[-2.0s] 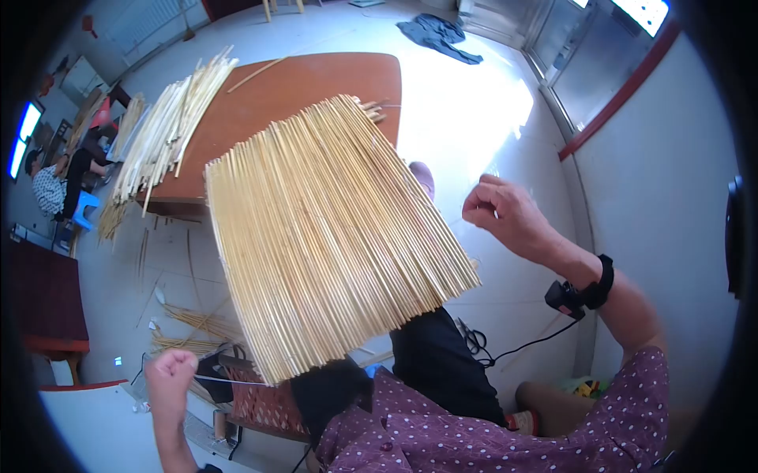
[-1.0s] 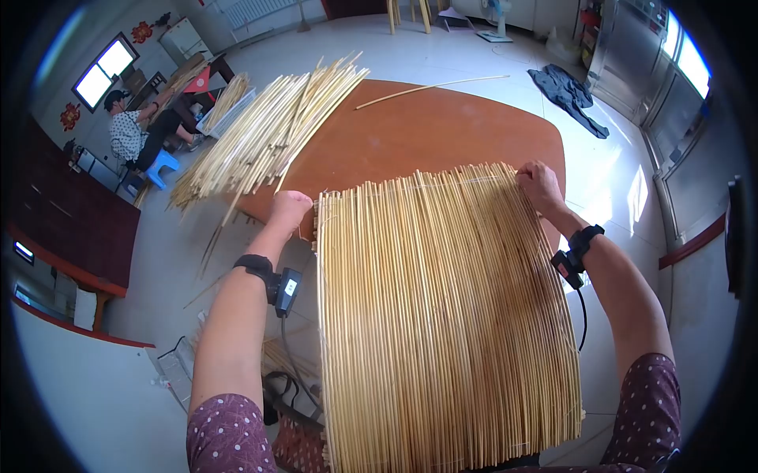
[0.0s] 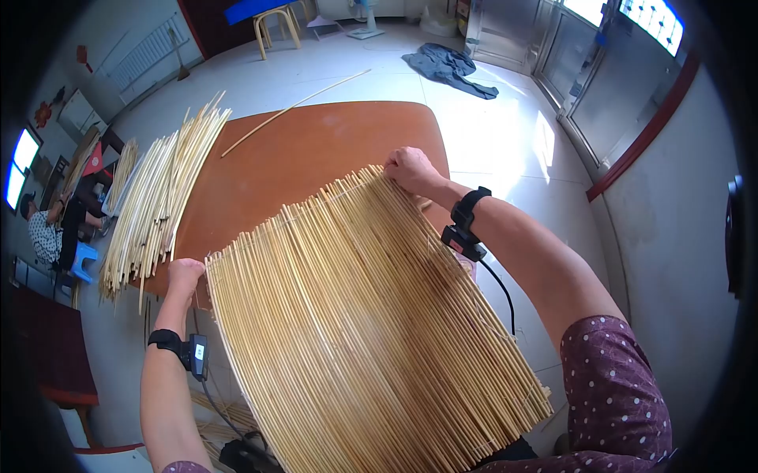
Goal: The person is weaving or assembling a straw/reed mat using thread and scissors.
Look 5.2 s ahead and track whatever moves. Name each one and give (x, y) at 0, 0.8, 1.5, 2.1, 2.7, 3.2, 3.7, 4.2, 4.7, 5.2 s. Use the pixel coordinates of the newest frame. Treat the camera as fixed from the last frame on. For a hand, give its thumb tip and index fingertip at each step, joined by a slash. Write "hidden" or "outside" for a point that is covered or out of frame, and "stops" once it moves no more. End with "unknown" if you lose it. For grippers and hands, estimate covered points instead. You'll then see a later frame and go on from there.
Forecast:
white thread: (294, 216) (294, 215) (296, 215) (296, 216) (295, 216) (291, 223) (290, 223) (319, 324) outside (428, 472)
left hand: (201, 267)/(203, 269) (201, 267)/(204, 268) (201, 268)/(205, 270) (201, 267)/(204, 269) (203, 274)/(205, 278) (204, 275)/(205, 275) (203, 271)/(205, 271) (188, 383)/(190, 383) outside outside
right hand: (391, 165)/(393, 169) (390, 163)/(392, 166) (395, 165)/(396, 164) (394, 166)/(394, 165) (396, 170)/(397, 168) (396, 170)/(398, 167) (396, 171)/(399, 168) (481, 232)/(482, 233) (561, 386)/(560, 384) (561, 384)/(563, 383)

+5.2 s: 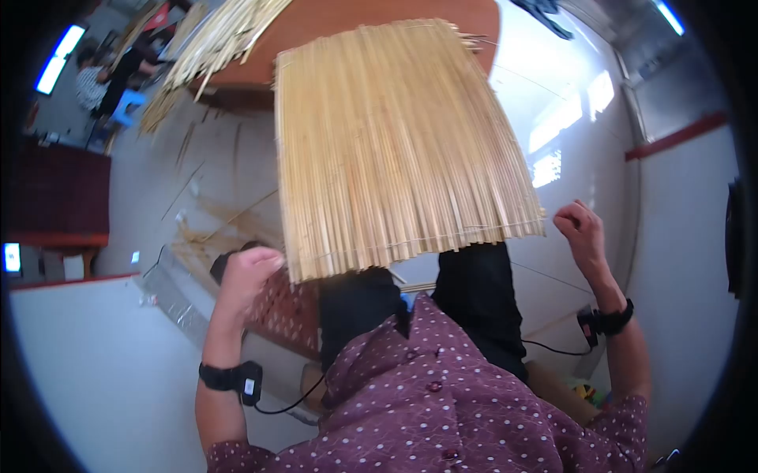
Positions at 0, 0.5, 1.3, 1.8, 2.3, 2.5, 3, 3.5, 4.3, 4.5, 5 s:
white thread: (420, 240) (405, 245) (435, 243) (403, 246) (404, 247) (401, 248) (401, 248) (400, 247) (408, 275) stops
left hand: (280, 261)/(284, 259) (284, 266)/(286, 266) (279, 269)/(281, 270) (279, 272)/(283, 271) (280, 271)/(282, 271) (279, 271)/(281, 272) (277, 272)/(282, 273) (278, 272)/(280, 271) (294, 272)/(300, 269) (292, 273)/(297, 277) (298, 277)/(302, 283)
right hand: (561, 221)/(563, 222) (556, 222)/(559, 223) (554, 223)/(554, 225) (551, 224)/(552, 226) (549, 225)/(552, 228) (549, 226)/(551, 227) (547, 226)/(549, 227) (547, 226)/(548, 226) (548, 230)/(532, 248) (547, 226)/(530, 241) (498, 308)/(511, 307)

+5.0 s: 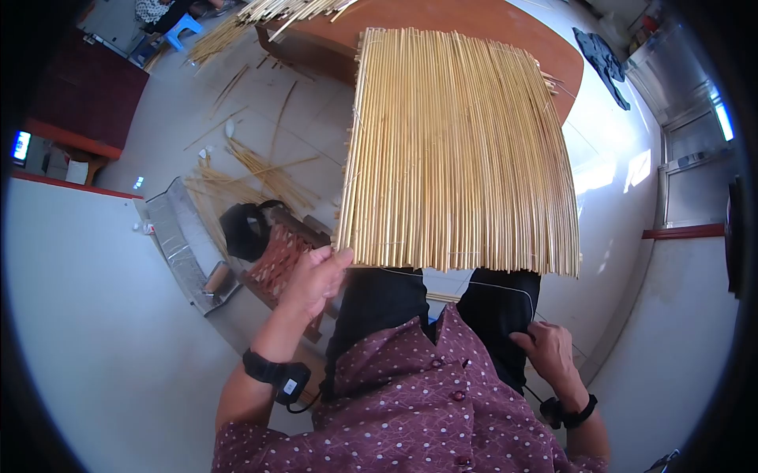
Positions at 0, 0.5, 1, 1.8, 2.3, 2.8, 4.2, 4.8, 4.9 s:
white thread: (456, 280) (498, 284) (498, 285) (496, 285) (499, 285) (500, 287) (520, 289) (516, 290) (512, 288)
golden reed mat: (458, 144) (468, 152) (470, 152) (471, 152) (470, 149) (471, 155) stops
left hand: (349, 252)/(350, 259) (380, 269)/(377, 280) (379, 267)/(386, 275) (382, 268)/(383, 275) (375, 268)/(382, 271) (376, 269)/(376, 276) (375, 268)/(367, 275) stops
right hand: (520, 333)/(530, 336) (430, 306)/(412, 278) (419, 304)/(404, 276) (415, 302)/(395, 275) (412, 297)/(387, 272) (440, 313)/(420, 285) (444, 313)/(451, 259) (436, 310)/(436, 260) (431, 312)/(428, 263)

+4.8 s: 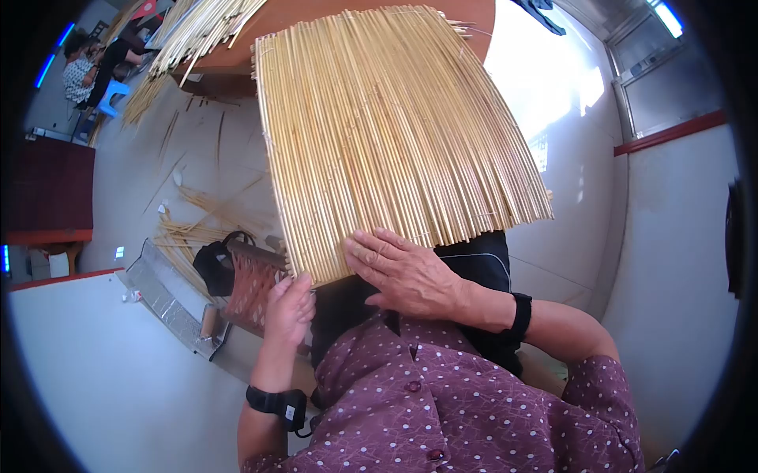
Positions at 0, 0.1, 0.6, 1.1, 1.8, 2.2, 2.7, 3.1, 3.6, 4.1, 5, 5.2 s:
white thread: (462, 255) (457, 255) (464, 255) (473, 258) (433, 260) (430, 264) (467, 266) (391, 294) (401, 279) (394, 272) (385, 315) (401, 360)
left hand: (306, 275)/(302, 284) (304, 273)/(300, 284) (294, 271)/(298, 279) (292, 269)/(292, 279) (290, 269)/(297, 279) (336, 313)/(351, 325) (380, 309)/(388, 323) (305, 295)/(317, 308) (268, 289)/(280, 302) (302, 300)/(317, 320) (295, 300)/(287, 288) (394, 362)/(404, 316)
right hand: (372, 301)/(353, 253) (370, 303)/(348, 257) (376, 307)/(357, 250) (409, 282)/(406, 232) (517, 205)/(507, 202) (468, 289)/(461, 284) (390, 320)/(370, 287) (420, 299)/(420, 297) (489, 274)/(487, 275) (443, 339)/(433, 324) (425, 330)/(419, 330) (421, 359)/(414, 365)

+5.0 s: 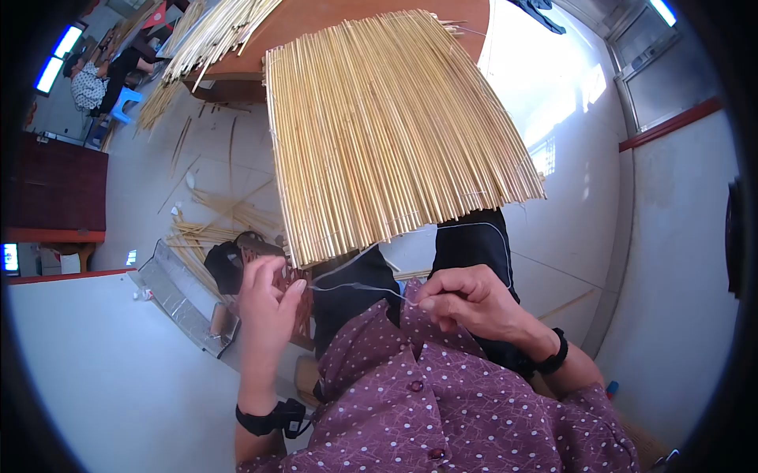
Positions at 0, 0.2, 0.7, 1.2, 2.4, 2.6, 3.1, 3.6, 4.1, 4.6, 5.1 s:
white thread: (385, 289) (400, 331) (413, 312) (404, 315) (453, 228) (451, 223) (489, 225) (491, 226) stops
left hand: (299, 279)/(292, 268) (394, 336)/(403, 288) (396, 318)/(402, 328) (376, 331)/(380, 342) (384, 226)/(405, 198) (385, 228)/(404, 196) (387, 230)/(403, 198) (380, 238)/(394, 199) (404, 236)/(421, 232) (402, 223)/(416, 221) (405, 314)/(397, 281)
right hand: (426, 303)/(420, 305) (419, 327)/(413, 334) (427, 321)/(418, 309) (433, 309)/(426, 305) (430, 272)/(431, 269) (426, 245)/(419, 237) (418, 214)/(415, 210) (421, 216)/(416, 217) stops

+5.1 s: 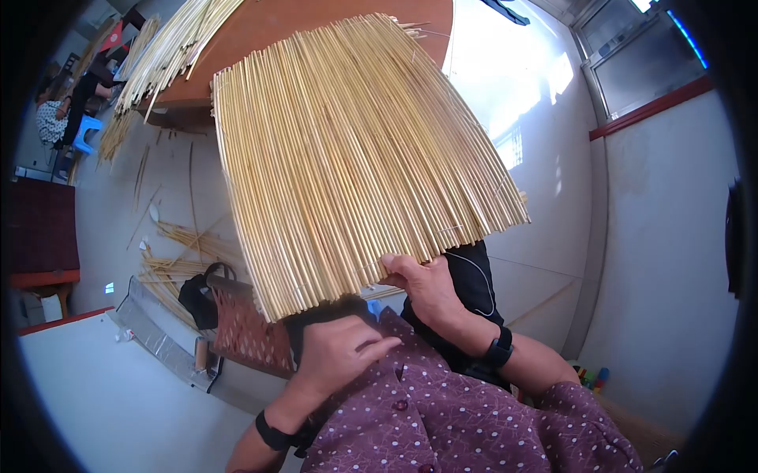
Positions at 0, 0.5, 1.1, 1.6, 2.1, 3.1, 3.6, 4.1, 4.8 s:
golden reed mat: (353, 157) (351, 157) (349, 156) (343, 158) (343, 157) (327, 163) (332, 165) (344, 169) (352, 166)
left hand: (387, 359)/(374, 325) (361, 272)/(376, 233) (356, 275)/(372, 241) (347, 286)/(354, 241) (326, 278)/(332, 244) (340, 314)/(311, 261) (345, 325)/(348, 264) (355, 285)/(375, 251) (358, 282)/(376, 252)

